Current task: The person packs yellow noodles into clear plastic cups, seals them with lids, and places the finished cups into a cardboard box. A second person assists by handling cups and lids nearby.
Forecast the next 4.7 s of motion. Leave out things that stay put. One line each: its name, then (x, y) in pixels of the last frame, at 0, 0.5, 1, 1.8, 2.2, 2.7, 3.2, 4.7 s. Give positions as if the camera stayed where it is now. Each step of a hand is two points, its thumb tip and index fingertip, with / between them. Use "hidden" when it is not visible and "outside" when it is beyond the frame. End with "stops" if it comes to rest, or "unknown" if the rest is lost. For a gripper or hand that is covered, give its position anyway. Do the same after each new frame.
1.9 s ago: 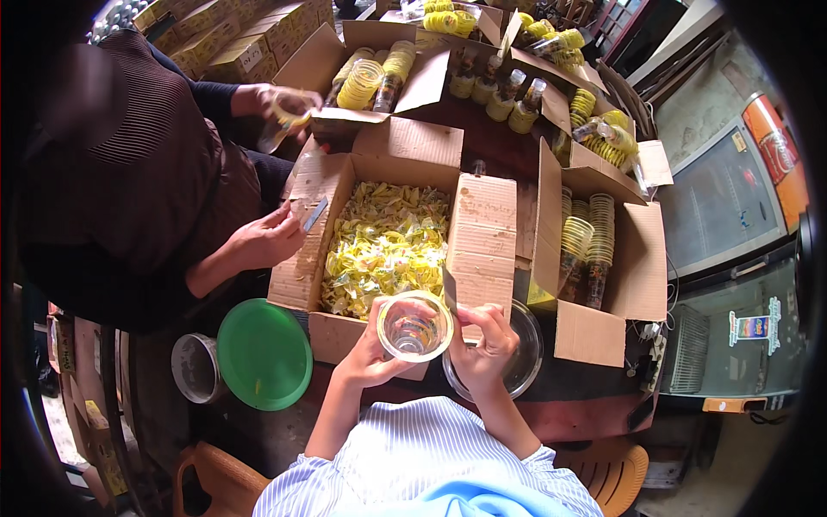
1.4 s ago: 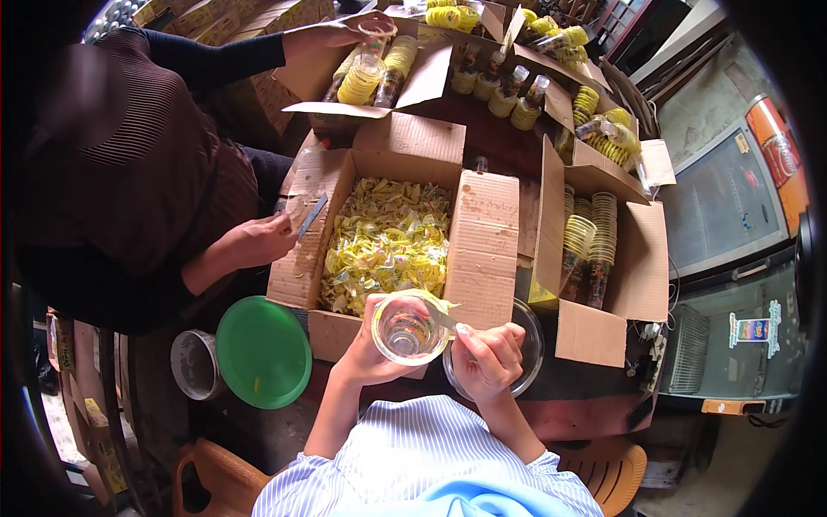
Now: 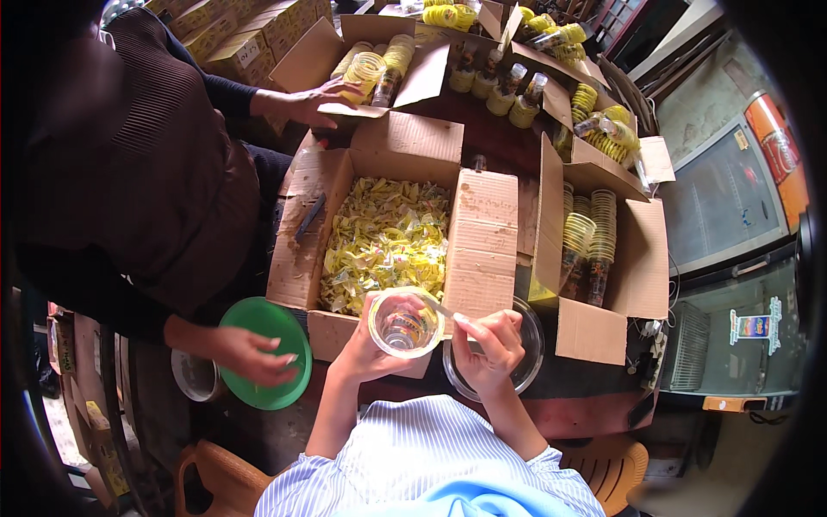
flat metal blade: (438, 308) (427, 321) (436, 322) (442, 311) (455, 294) (448, 307) (446, 300) (448, 312)
left hand: (423, 361)/(403, 296) (428, 349)/(394, 300) (429, 350)/(405, 303) (431, 343)/(398, 293) (432, 350)/(407, 298) (430, 350)/(407, 298) (431, 352)/(415, 302) (432, 357)/(403, 302)

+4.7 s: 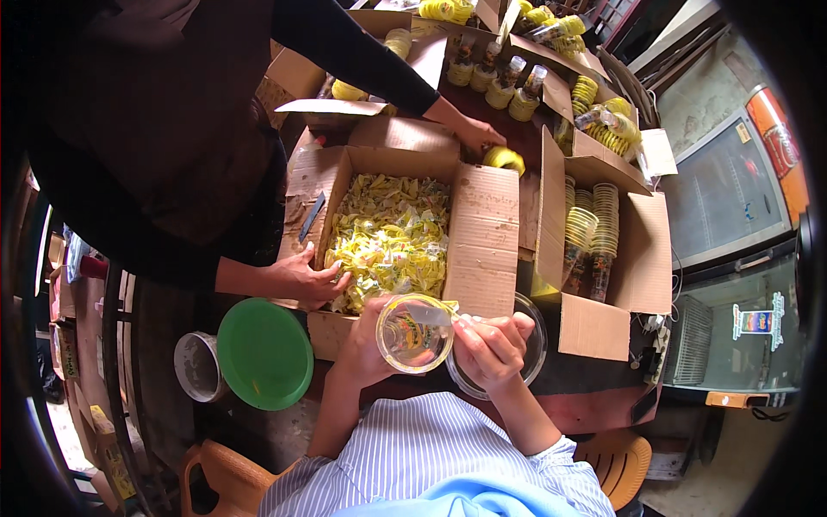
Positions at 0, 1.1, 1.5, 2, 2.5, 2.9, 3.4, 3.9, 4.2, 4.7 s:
flat metal blade: (448, 311) (435, 311) (435, 307) (436, 308) (432, 299) (437, 293) (433, 297) (450, 291) (448, 314) (451, 316)
left hand: (433, 357)/(403, 302) (430, 345)/(399, 300) (428, 342)/(397, 305) (425, 337)/(395, 306) (413, 330)/(406, 308) (411, 331)/(408, 310) (417, 329)/(405, 307) (427, 336)/(393, 301) (430, 353)/(394, 303) (426, 376)/(407, 306)

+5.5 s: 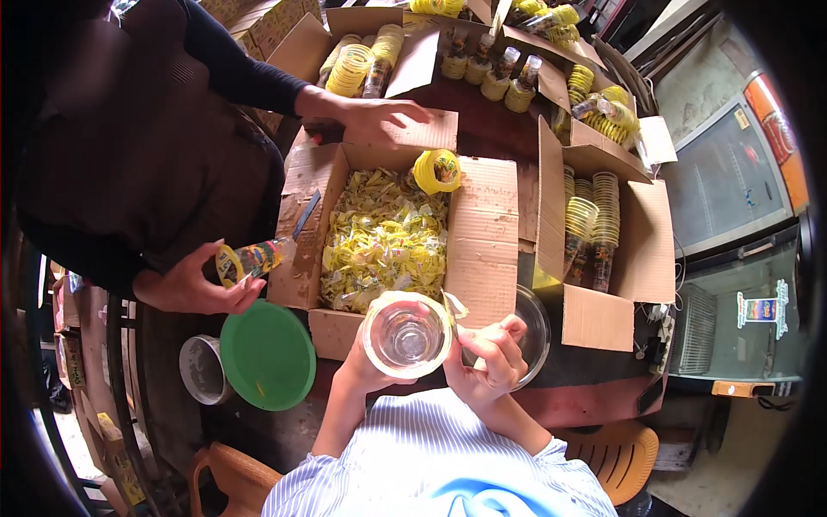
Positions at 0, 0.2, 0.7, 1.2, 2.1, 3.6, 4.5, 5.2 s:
flat metal blade: (451, 314) (447, 303) (455, 315) (455, 316) (453, 297) (454, 315) (445, 307) (445, 296)
left hand: (429, 379)/(411, 303) (428, 381)/(413, 304) (433, 373)/(406, 294) (439, 383)/(411, 299) (435, 374)/(417, 297) (443, 356)/(412, 293) (437, 355)/(416, 298) (436, 358)/(417, 295)
right hand: (451, 332)/(455, 337) (450, 324)/(456, 326) (450, 336)/(461, 341) (447, 333)/(452, 336) (452, 320)/(461, 319) (454, 324)/(458, 329) (449, 318)/(451, 320) (451, 307)/(450, 306)

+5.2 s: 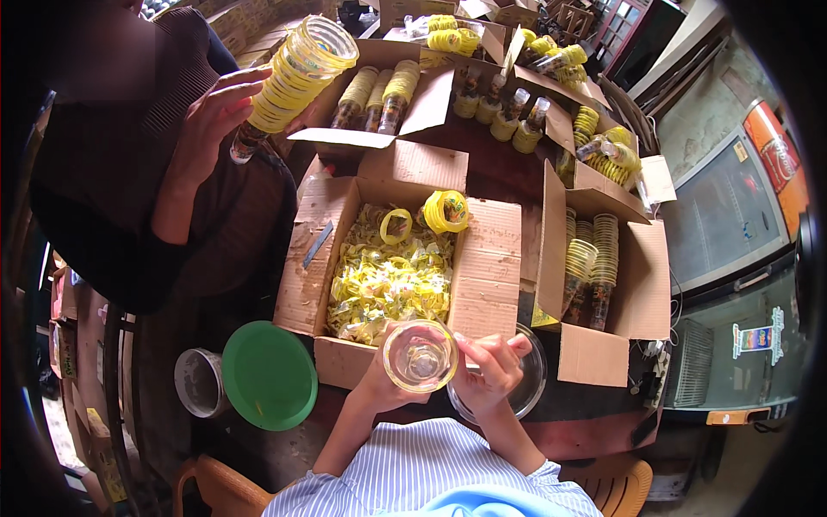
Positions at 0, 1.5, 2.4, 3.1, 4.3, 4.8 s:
clear plastic cup with trimmed rim: (420, 355) (414, 359) (421, 363) (412, 356) (361, 360) (386, 372)
flat metal blade: (450, 332) (438, 343) (455, 339) (435, 350) (463, 323) (469, 333)
left hand: (438, 389)/(423, 330) (441, 391)/(411, 328) (443, 399)/(429, 332) (436, 392)/(414, 328) (389, 372)/(349, 336) (408, 387)/(378, 348)
right hand: (455, 342)/(454, 341) (451, 355)/(451, 355) (455, 348)/(460, 348) (450, 360)/(451, 361) (470, 335)/(471, 324) (494, 341)/(499, 337)

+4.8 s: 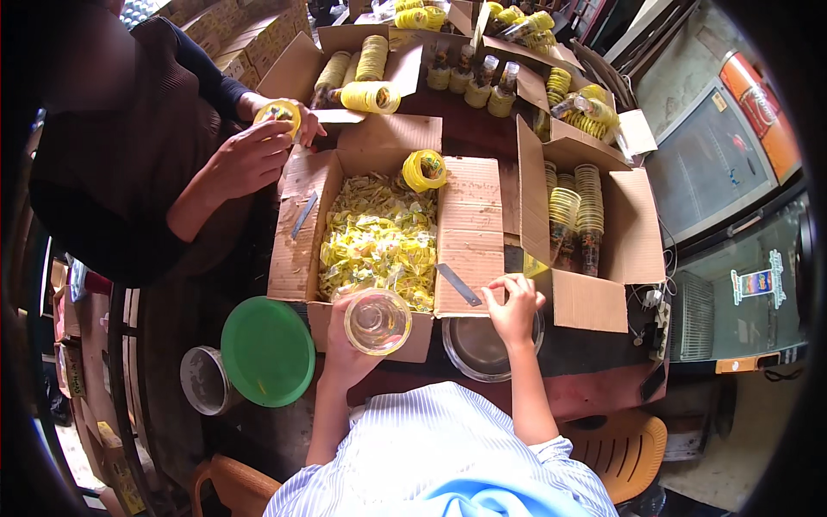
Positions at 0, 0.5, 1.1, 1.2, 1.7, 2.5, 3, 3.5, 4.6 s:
clear plastic cup with trimmed rim: (377, 322) (397, 332) (395, 277) (400, 280) (546, 225) (558, 208) (566, 199) stops
left hand: (401, 336)/(367, 297) (423, 345)/(386, 304) (358, 264)/(396, 257) (366, 264)/(402, 257) (447, 312)/(441, 282) (497, 377)/(494, 361) (480, 350)/(488, 330) (504, 343)/(495, 339) (437, 340)/(435, 337)
right hand: (486, 292)/(490, 288) (455, 286)/(455, 256) (409, 316)/(415, 268) (416, 313)/(425, 264) (536, 235)/(568, 212) (560, 195)/(575, 197) (599, 265)/(606, 257) (598, 326)/(601, 327) (569, 335)/(571, 326)

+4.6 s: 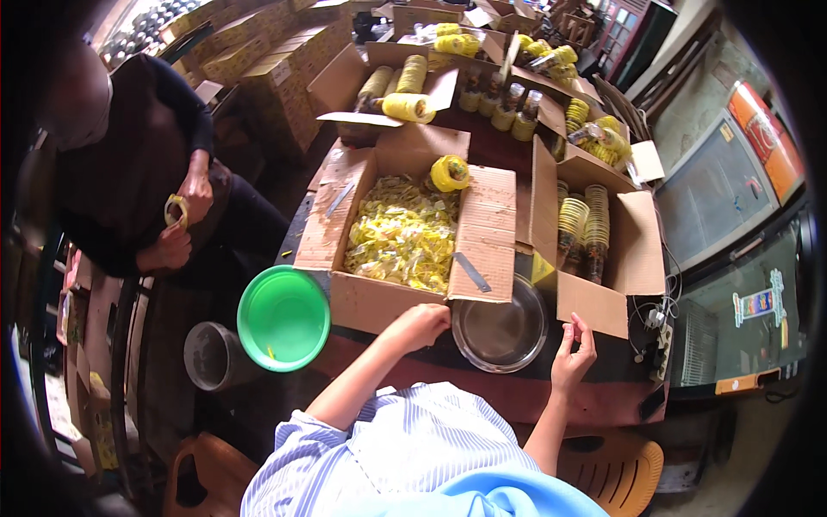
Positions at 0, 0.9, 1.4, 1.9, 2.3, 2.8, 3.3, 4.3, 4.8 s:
plastic cup with yellow seal remnant: hidden (451, 171) (448, 175) (454, 174) (461, 163) (438, 187) (412, 251) (411, 252) (400, 252)
left hand: (446, 325)/(444, 322) (310, 333)/(289, 311) (385, 249)/(366, 207) (448, 202)/(446, 171) (450, 206)/(443, 174) (449, 225)/(431, 182) (421, 267)/(401, 233) (431, 274)/(421, 244) (420, 258)/(394, 236)
right hand: (570, 326)/(572, 317) (513, 269)/(516, 257) (448, 194)/(457, 160) (451, 195)/(458, 168) (456, 182)/(464, 160) (424, 211)/(442, 163) (412, 249)/(429, 232) (415, 229)/(428, 239) (470, 185)/(459, 200)

